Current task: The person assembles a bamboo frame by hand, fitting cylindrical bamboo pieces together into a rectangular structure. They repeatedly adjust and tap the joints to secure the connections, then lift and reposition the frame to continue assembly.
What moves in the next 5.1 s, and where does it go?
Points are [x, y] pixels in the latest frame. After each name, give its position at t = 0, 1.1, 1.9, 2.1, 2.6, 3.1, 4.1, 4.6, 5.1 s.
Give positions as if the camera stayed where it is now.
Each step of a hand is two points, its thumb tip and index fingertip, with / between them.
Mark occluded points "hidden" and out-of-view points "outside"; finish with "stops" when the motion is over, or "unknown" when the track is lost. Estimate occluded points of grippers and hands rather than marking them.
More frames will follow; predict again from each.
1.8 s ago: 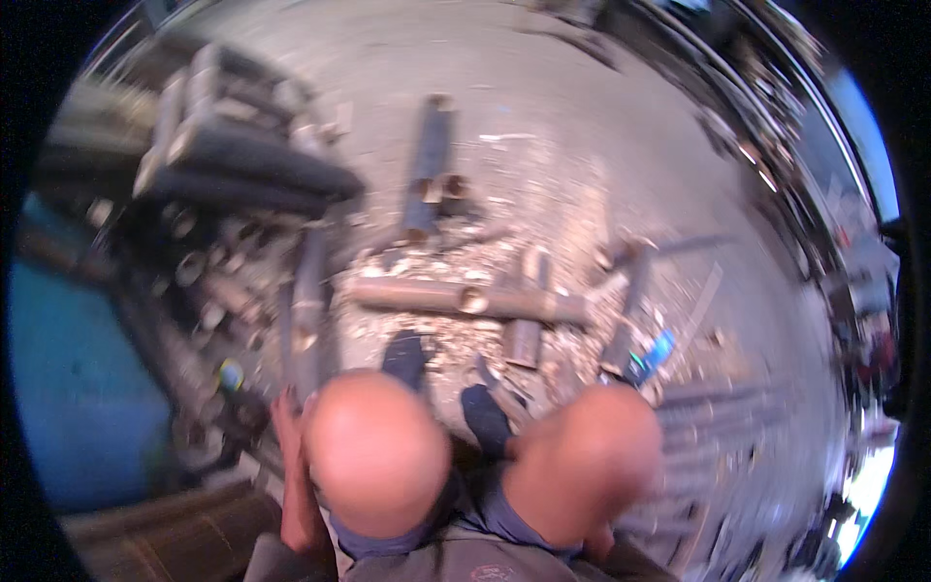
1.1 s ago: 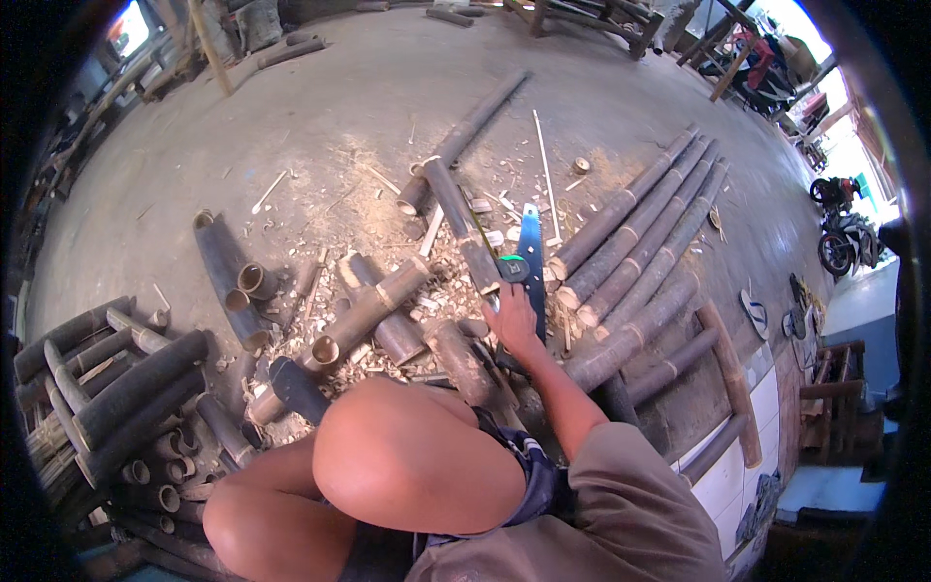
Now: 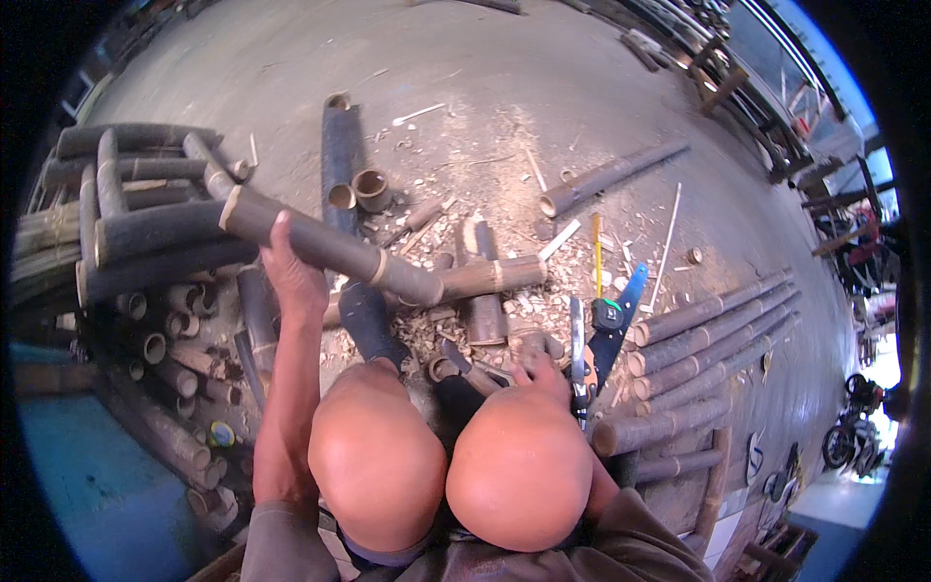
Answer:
short bamboo crosspiece: [335, 250] [389, 223] [392, 236] [389, 228] [383, 219] [384, 246] stops
dark bamboo tube with one hole: [262, 338] [262, 338] [262, 338] [262, 338] [262, 338] [262, 338] [235, 141] [356, 78] [356, 148]
thick wooden log mallet: [532, 354] [524, 192] [403, 162] [454, 60] [493, 65] [566, 267] hidden hidden hidden
left hand: [285, 215]/[290, 209] [419, 217]/[379, 181] [422, 217]/[383, 184] [423, 221]/[386, 189] [433, 225]/[395, 193] [343, 318]/[304, 301] [280, 218]/[153, 203] [264, 87]/[254, 100] [276, 142]/[302, 142]
right hand: [510, 368]/[528, 353] [545, 289]/[586, 214] [423, 154]/[458, 75] [453, 116]/[480, 20] [502, 180]/[530, 67] [570, 320]/[597, 273] [379, 243]/[393, 127] [447, 194]/[454, 93] [504, 178]/[480, 112]

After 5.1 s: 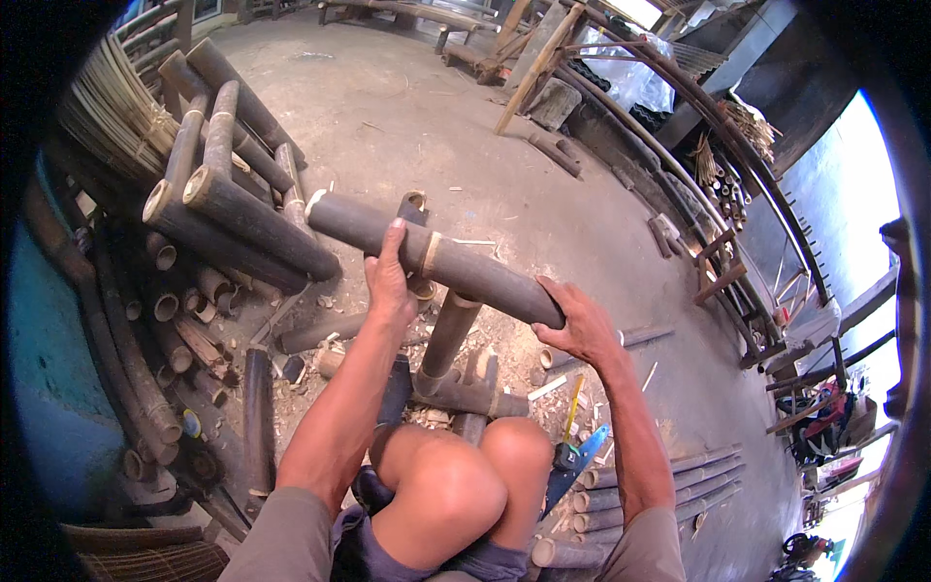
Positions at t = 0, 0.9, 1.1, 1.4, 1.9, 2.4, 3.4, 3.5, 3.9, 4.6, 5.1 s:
dark bamboo tube with one hole: [448, 263] [462, 287] [458, 288] [461, 289] [462, 295] [463, 300] [464, 303] [455, 306] [462, 306] [460, 277] [462, 273]
thick wooden log mallet: hidden hidden hidden hidden hidden hidden hidden hidden hidden [510, 510] [594, 356]
left hand: [401, 226]/[407, 232] [388, 250]/[396, 255] [389, 256]/[393, 260] [387, 272]/[376, 278] [407, 304]/[411, 265] [405, 310]/[409, 272] [403, 315]/[410, 277] [407, 322]/[412, 280] [426, 325]/[410, 279] [436, 279]/[418, 249] [432, 273]/[425, 246]
right hand: [542, 331]/[544, 278] [547, 150]/[536, 179] [456, 199]/[458, 224] [491, 273]/[516, 246] [502, 336]/[514, 289] [498, 334]/[513, 294] [520, 175]/[518, 180] [453, 232]/[451, 243] [513, 166]/[516, 181] [497, 534]/[519, 518] [571, 411]/[631, 360]

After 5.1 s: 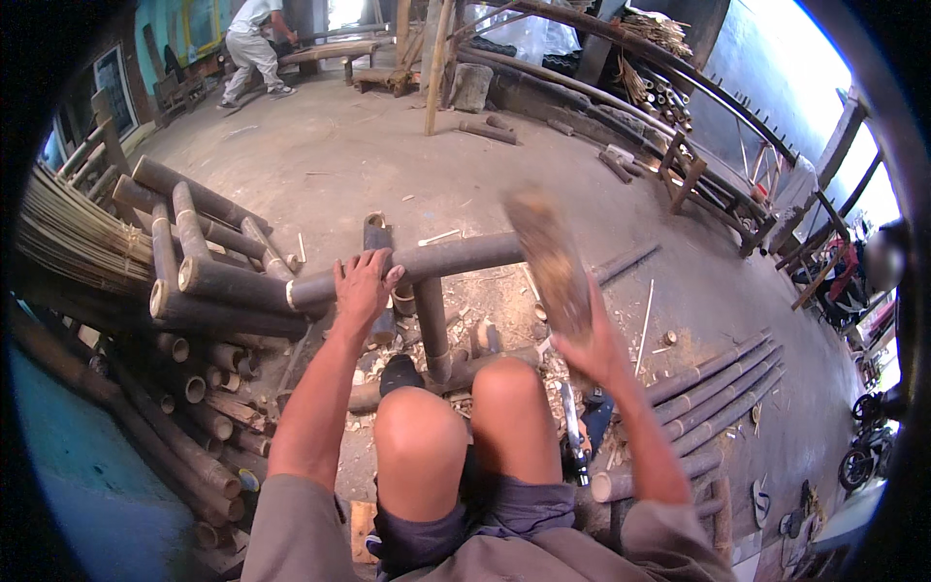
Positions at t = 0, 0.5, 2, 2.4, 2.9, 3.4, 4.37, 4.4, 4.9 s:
short bamboo crosspiece: [431, 326] [431, 326] [431, 326] [445, 354] [522, 274] [492, 317] [463, 355] [462, 356] [457, 347]
brown bamboo tube with one hole: [444, 381] [444, 381] [444, 381] [487, 357] [565, 312] [618, 313] [491, 320] [490, 319] [485, 307]
dark bamboo tube with one hole: [425, 262] [414, 267] [445, 300] [433, 315] [465, 220] [393, 263] [347, 334] [346, 335] [334, 327]
thick wooden log mallet: [557, 284] [435, 247] [579, 468] hidden hidden hidden [564, 462] stops
long bamboo tube with two holes: [655, 477] [655, 477] [655, 477] [655, 477] [655, 477] [655, 477] [655, 477] [655, 477] [693, 468]
left hand: [400, 271]/[387, 253] [403, 274]/[390, 256] [454, 330]/[424, 285] [464, 328]/[450, 301] [476, 275]/[438, 216] [410, 251]/[360, 221] [344, 290]/[307, 275] stops
right hand: [558, 339]/[593, 275] [434, 256]/[432, 197] [553, 505]/[581, 475] [567, 468]/[565, 458] [657, 282]/[640, 268] [675, 275]/[679, 259] [611, 395]/[638, 396] [619, 415]/[649, 415] [668, 481]/[656, 471]

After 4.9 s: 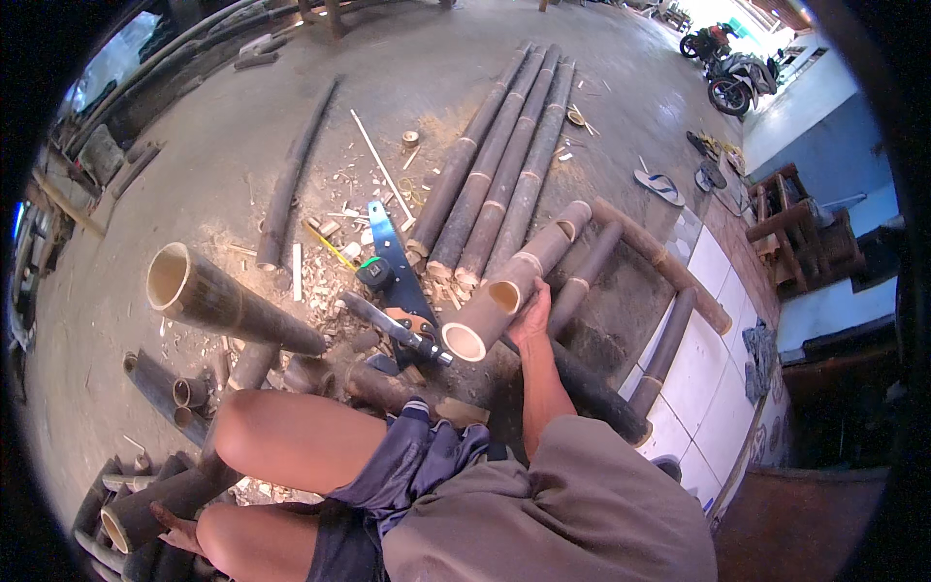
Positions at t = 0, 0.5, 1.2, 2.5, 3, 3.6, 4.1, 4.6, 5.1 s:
short bamboo crosspiece: [250, 375] [227, 409] [139, 544] [179, 436] [192, 434] [199, 429] [168, 437] [159, 455] [152, 485]
brown bamboo tube with one hole: [240, 310] [242, 302] [93, 426] [171, 287] [186, 296] [197, 301] [167, 319] [143, 348] [132, 408]
dark bamboo tube with one hole: [182, 495] [183, 503] outside [159, 551] [166, 541] [173, 539] [149, 515] stops
thick wooden log mallet: [400, 396] [400, 396] hidden hidden hidden hidden hidden [401, 308] [310, 434]
long bamboo tube with two holes: [524, 274] [500, 283] [282, 414] [272, 418] stops
left hand: [149, 479]/[143, 491] [153, 507]/[147, 516] unknown
right hand: [532, 272]/[513, 268] [504, 297]/[508, 281] [338, 379]/[290, 365] [232, 349]/[219, 295] [245, 347]/[238, 317] [246, 347]/[237, 313] [421, 387]/[404, 354] [408, 321]/[389, 277] [313, 462]/[321, 454]

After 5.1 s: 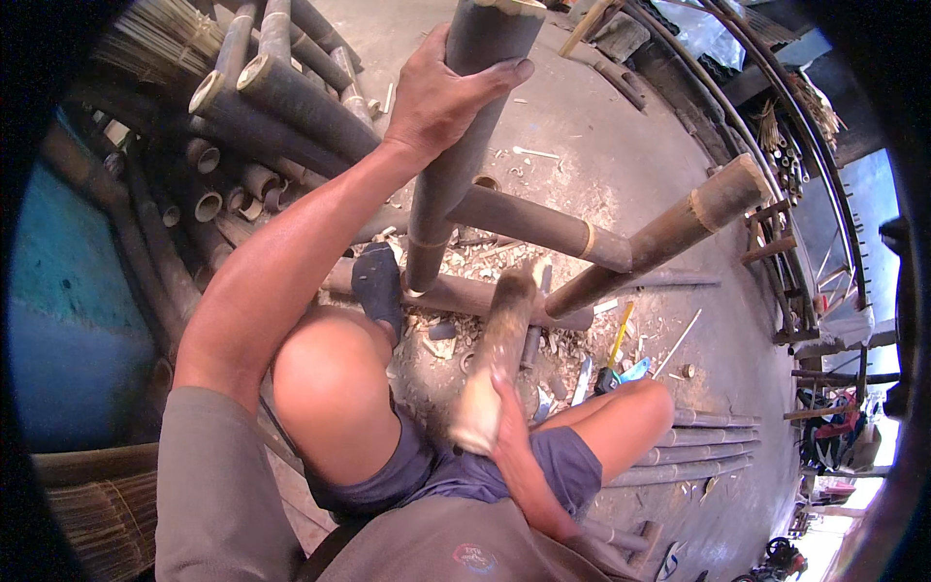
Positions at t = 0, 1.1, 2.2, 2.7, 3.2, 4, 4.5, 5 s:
short bamboo crosspiece: [541, 226] [541, 233] [535, 233] [536, 219] [535, 210] [531, 213] stops
brown bamboo tube with one hole: [647, 247] [655, 245] [635, 252] [638, 234] [636, 222] [631, 227] [625, 221] [613, 221]
dark bamboo tube with one hole: [447, 175] [428, 177] [423, 181] [429, 165] [433, 161] [429, 168] stops
thick wooden log mallet: [495, 359] [485, 383] hidden [752, 162] [704, 120] [571, 47] [741, 156] [824, 190]
left hand: [529, 77]/[489, 45] [454, 81]/[427, 55] [443, 78]/[417, 55] [473, 66]/[445, 54] [484, 67]/[457, 61] [470, 95]/[444, 86] [466, 50]/[432, 45] [462, 42]/[427, 32]
right hand: [490, 379]/[481, 375] [484, 430]/[512, 373] [823, 210]/[859, 155] [746, 202]/[775, 144] outside [595, 80]/[599, 5] [738, 195]/[763, 144] [786, 139]/[806, 86]

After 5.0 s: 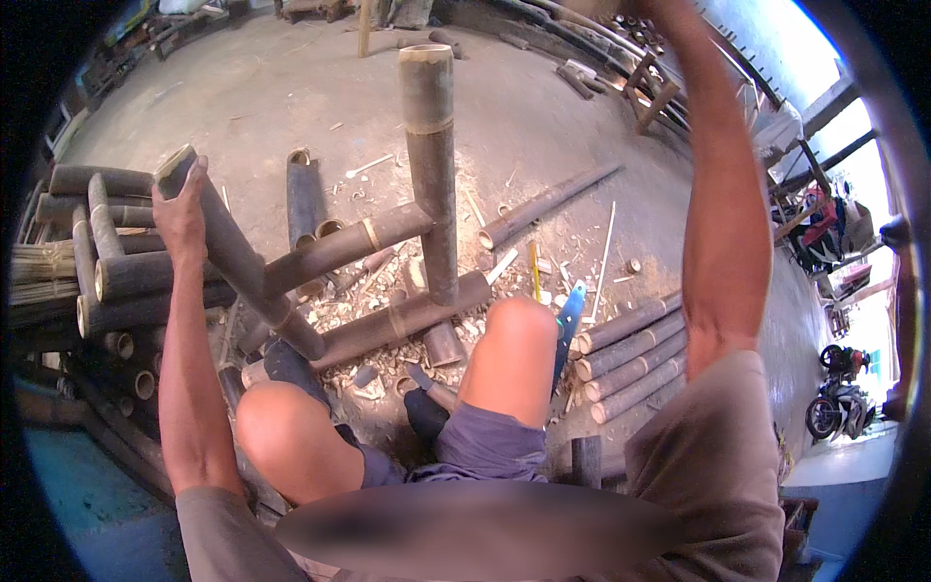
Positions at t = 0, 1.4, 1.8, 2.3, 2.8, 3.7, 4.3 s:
thick wooden log mallet: [599, 7] hidden [552, 49] outside outside [190, 87] [498, 72]
left hand: [201, 159]/[183, 163] [202, 161]/[180, 166] [204, 159]/[185, 164] [208, 159]/[187, 166] [219, 161]/[194, 174] [228, 179]/[200, 189] [224, 184]/[199, 191]
right hand: outside outside [487, 50]/outside outside unknown

